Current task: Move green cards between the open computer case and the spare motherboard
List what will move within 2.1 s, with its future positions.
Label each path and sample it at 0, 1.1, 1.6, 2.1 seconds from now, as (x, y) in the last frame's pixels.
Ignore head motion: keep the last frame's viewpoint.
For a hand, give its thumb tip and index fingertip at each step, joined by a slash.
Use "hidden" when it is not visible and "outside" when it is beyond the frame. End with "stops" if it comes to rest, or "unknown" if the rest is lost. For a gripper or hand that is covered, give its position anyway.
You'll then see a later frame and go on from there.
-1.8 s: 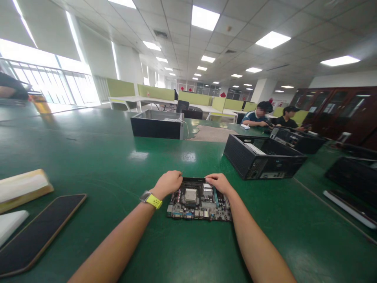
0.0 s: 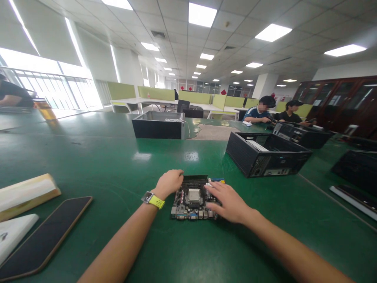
spare motherboard: (199, 200) (135, 184) (131, 180) (98, 172)
dark green memory card: (195, 178) (131, 164) stops
left hand: (180, 176)/(183, 175) (167, 175)/(172, 172) (160, 180)/(166, 173) (130, 172)/(135, 165)
right hand: (209, 205)/(205, 187) (159, 201)/(160, 193) (246, 143)/(256, 140) (244, 147)/(250, 144)

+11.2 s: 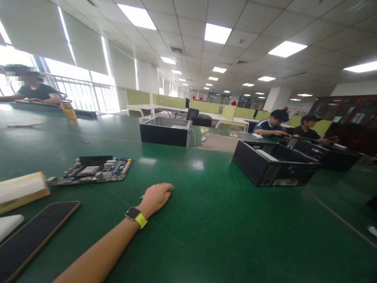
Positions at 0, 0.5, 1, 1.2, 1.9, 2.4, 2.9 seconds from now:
green memory card: (158, 193) (158, 193) (171, 213) (178, 224) (193, 229) (195, 229) (192, 224)
left hand: (169, 192)/(173, 190) (169, 192)/(173, 191) (183, 201)/(183, 201) (193, 231)/(190, 232) (194, 237)/(184, 238) (194, 223)/(187, 239) (190, 228)/(187, 226)

